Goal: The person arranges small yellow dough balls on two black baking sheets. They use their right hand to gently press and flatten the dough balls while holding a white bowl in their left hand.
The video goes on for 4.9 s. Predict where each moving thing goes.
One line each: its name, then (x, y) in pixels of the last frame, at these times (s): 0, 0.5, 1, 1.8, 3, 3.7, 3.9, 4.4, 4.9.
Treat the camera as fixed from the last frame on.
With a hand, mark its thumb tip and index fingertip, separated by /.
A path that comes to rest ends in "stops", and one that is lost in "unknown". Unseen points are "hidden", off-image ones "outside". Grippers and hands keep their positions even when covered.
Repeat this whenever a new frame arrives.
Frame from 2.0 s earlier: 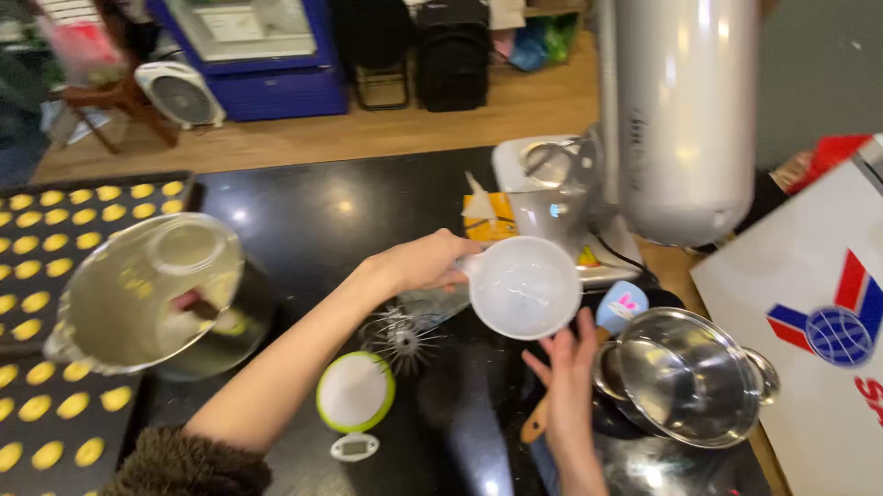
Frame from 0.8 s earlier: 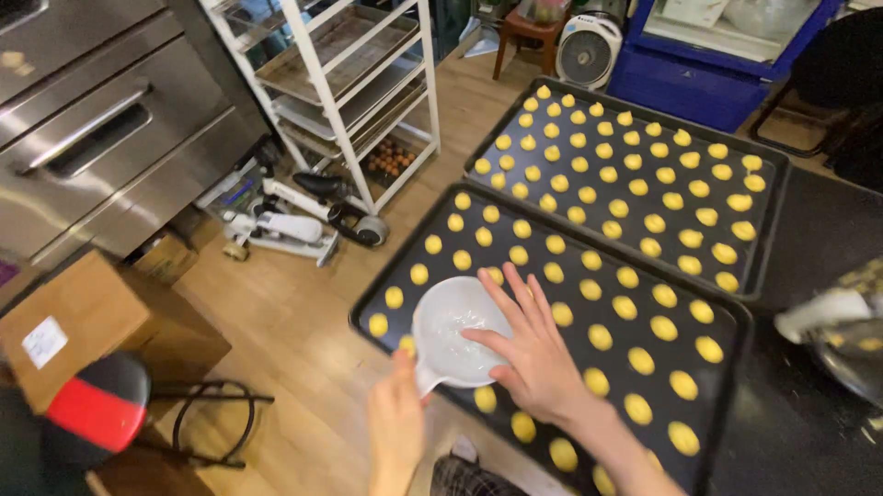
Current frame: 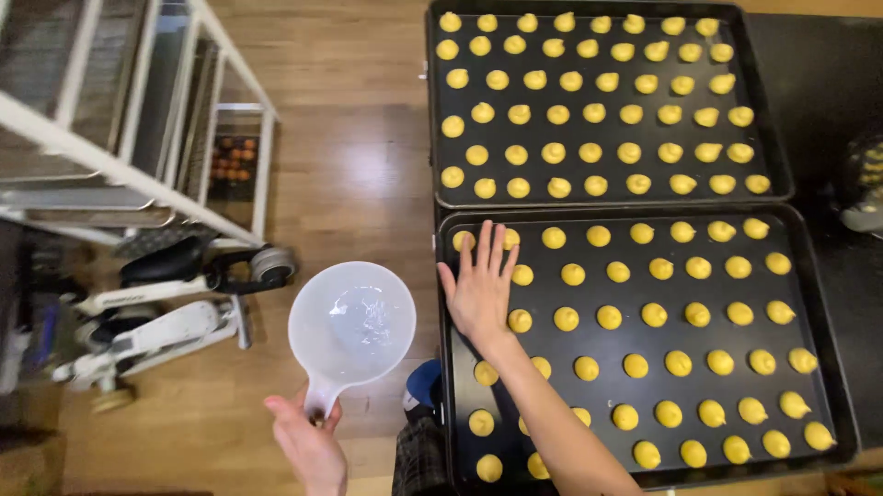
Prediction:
white plastic bowl with handle: (350, 325) (363, 291) (447, 266) (457, 276) (528, 286) (667, 291) (679, 293) (612, 283) (624, 284)
left hand: (269, 403)/(328, 382) (276, 344)/(336, 338) (381, 299)/(420, 323) (392, 325)/(432, 324) (475, 345)/(508, 346) (612, 318)/(629, 357) (629, 323)/(641, 363) (568, 329)/(586, 328) (583, 331)/(601, 336)
right hand: (439, 264)/(467, 235) (485, 258)/(514, 234) (442, 308)/(445, 284) (551, 249)/(571, 230) (698, 244)/(706, 225) (713, 324)/(704, 320) (814, 333)/(754, 277) (728, 243)/(743, 229) (756, 234)/(778, 218)

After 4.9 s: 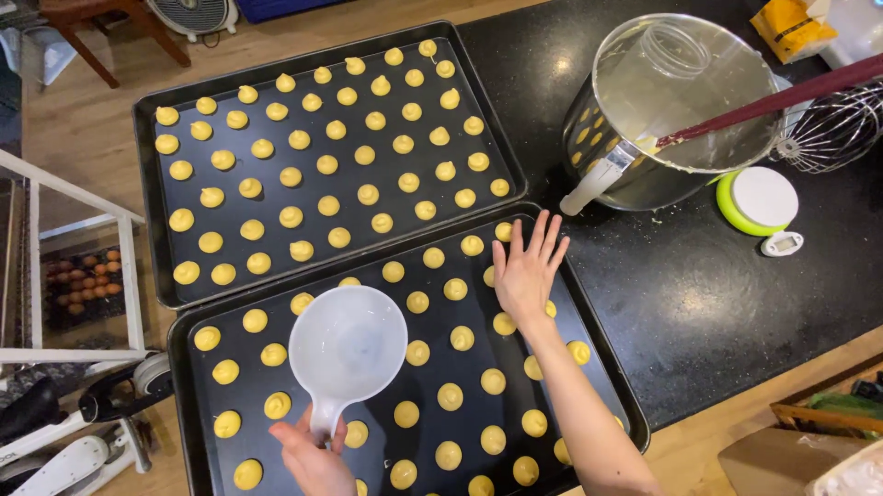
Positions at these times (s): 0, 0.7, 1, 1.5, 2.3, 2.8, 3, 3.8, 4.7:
white plastic bowl with handle: (348, 346) (342, 361) (356, 369) (387, 394) (295, 434) (256, 455) (229, 463) (249, 467) outside
left hand: (271, 427)/(340, 407) (263, 453)/(346, 438) (281, 458)/(330, 422) (301, 471)/(363, 484) outside outside outside outside outside
right hand: (496, 243)/(518, 219) (530, 280)/(536, 252) (535, 303)/(533, 263) (512, 377)/(517, 319) (461, 325)/(471, 288) (433, 332)/(442, 299) (412, 322)/(422, 297) outside (305, 373)/(309, 345)

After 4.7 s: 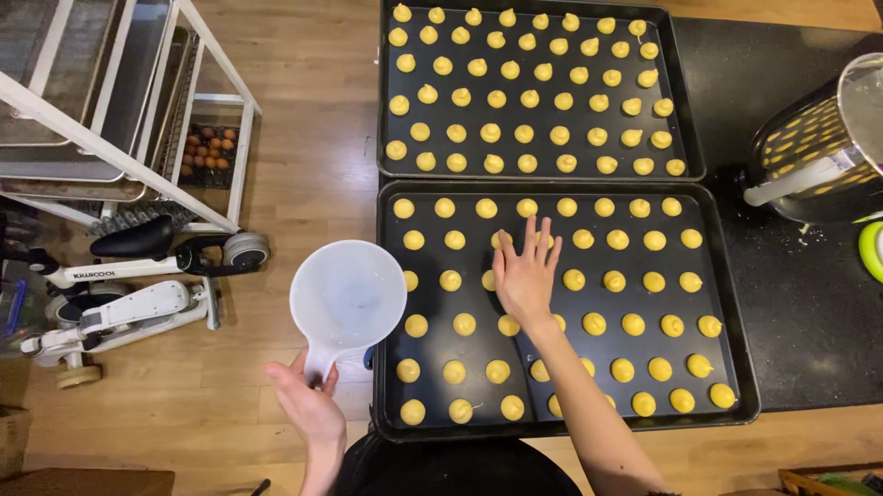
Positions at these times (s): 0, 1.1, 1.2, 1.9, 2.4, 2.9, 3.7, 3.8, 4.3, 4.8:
white plastic bowl with handle: (348, 296) (301, 285) (292, 285) (308, 302) (283, 304) (300, 305) (361, 313) (373, 316) (416, 317) (478, 310)
left hand: (267, 371)/(317, 342) (207, 341)/(274, 328) (197, 341)/(273, 349) (207, 348)/(265, 337) (190, 354)/(258, 366) (203, 354)/(267, 375) (271, 370)/(334, 387) (284, 373)/(345, 388) (331, 373)/(389, 376) (400, 352)/(445, 365)
right hand: (499, 251)/(501, 231) (402, 256)/(400, 229) (405, 255)/(408, 229) (388, 318)/(385, 278) (389, 307)/(412, 280) (437, 302)/(456, 278) (528, 304)/(549, 281) (517, 305)/(535, 280) (583, 300)/(601, 283) (622, 322)/(624, 285)

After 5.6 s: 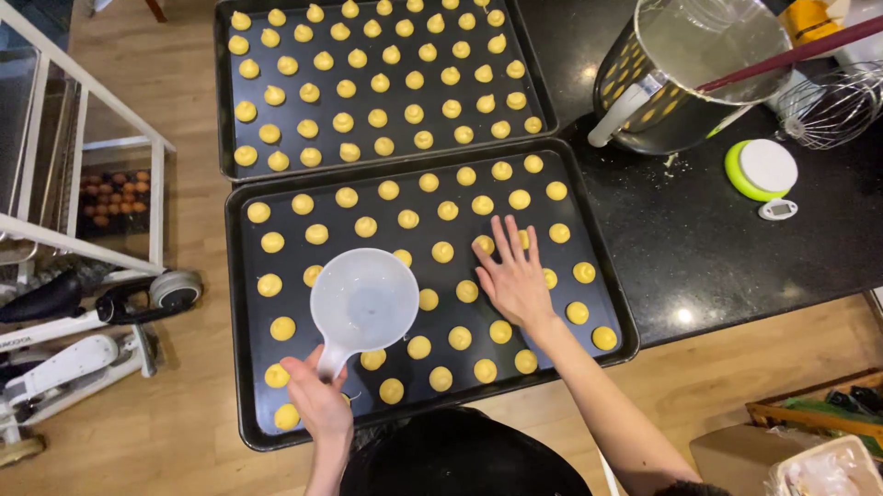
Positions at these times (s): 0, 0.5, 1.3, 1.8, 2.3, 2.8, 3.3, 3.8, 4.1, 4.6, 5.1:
white plastic bowl with handle: (364, 302) (371, 301) (383, 297) (402, 298) (389, 320) (386, 334) (375, 360) (296, 368) (222, 368) (200, 357) (143, 369)
left hand: (285, 360)/(344, 366) (291, 360)/(351, 372) (299, 359)/(354, 341) (317, 358)/(373, 376) (304, 391)/(351, 359) (302, 409)/(364, 393) (293, 427)/(340, 400) (191, 455)/(270, 425) (95, 476)/(188, 414) (68, 448)/(170, 399) outside/(119, 428)
right hand: (475, 269)/(473, 242) (529, 246)/(530, 223) (561, 251)/(567, 228) (589, 296)/(593, 269) (555, 307)/(555, 276) (539, 312)/(534, 280) (439, 400)/(413, 350) (484, 310)/(485, 285) (458, 314)/(472, 287) (405, 324)/(414, 295) (341, 343)/(354, 308)

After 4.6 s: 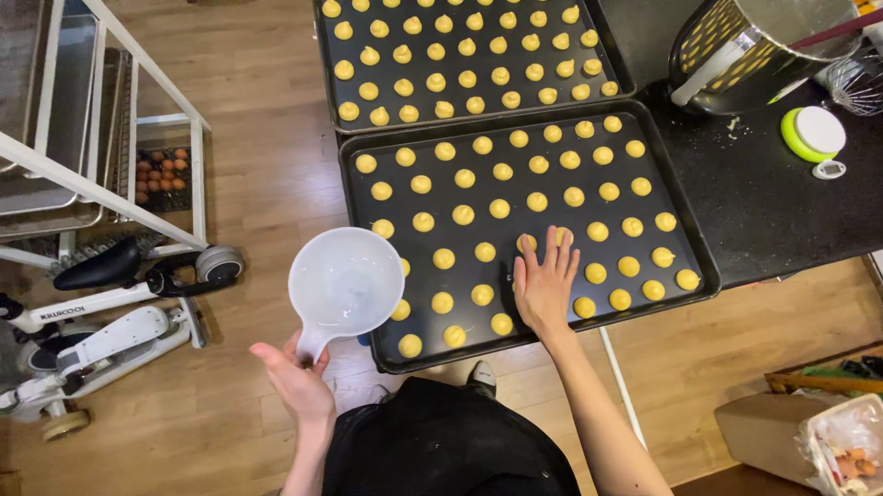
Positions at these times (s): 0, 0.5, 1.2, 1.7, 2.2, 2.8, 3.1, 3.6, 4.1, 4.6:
white plastic bowl with handle: (346, 284) (307, 288) (278, 303) (315, 320) (301, 332) (309, 337) (315, 337) (319, 334) (340, 326) (372, 324)
left hand: (255, 353)/(314, 325) (202, 351)/(282, 344) (170, 366)/(253, 362) (222, 349)/(287, 366) (198, 385)/(257, 364) (201, 392)/(274, 381) (206, 390)/(275, 366) (212, 385)/(283, 363) (234, 373)/(288, 356) (266, 358)/(334, 355)
right hand: (519, 261)/(523, 236) (461, 278)/(472, 247) (387, 287)/(390, 258) (279, 382)/(311, 342) (381, 336)/(385, 305) (397, 382)/(396, 348) (399, 379)/(401, 347) (452, 355)/(460, 332) (442, 338)/(452, 301) (476, 376)/(466, 331)

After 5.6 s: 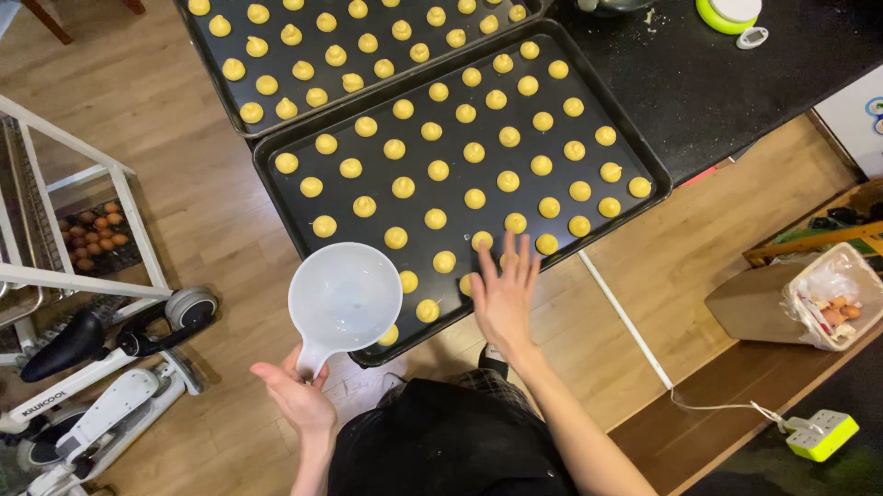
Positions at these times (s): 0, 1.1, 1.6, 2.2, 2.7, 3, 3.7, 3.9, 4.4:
white plastic bowl with handle: (345, 298) (392, 264) (425, 248) (478, 231) (494, 246) (470, 246) (475, 242) (482, 240) (450, 258)
left hand: (256, 371)/(316, 339) (308, 324)/(360, 305) (347, 307)/(380, 287) (414, 283)/(455, 283) (434, 298)/(466, 287) (415, 301)/(434, 284) (419, 297)/(436, 283) (428, 294)/(446, 280) (395, 327)/(408, 303)
right hand: (472, 273)/(480, 238) (522, 271)/(518, 250) (586, 244)/(599, 215) (630, 226)/(623, 188) (621, 210)/(595, 183) (556, 226)/(563, 195) (622, 216)/(619, 196) (643, 206)/(657, 176) (619, 183)/(620, 165)

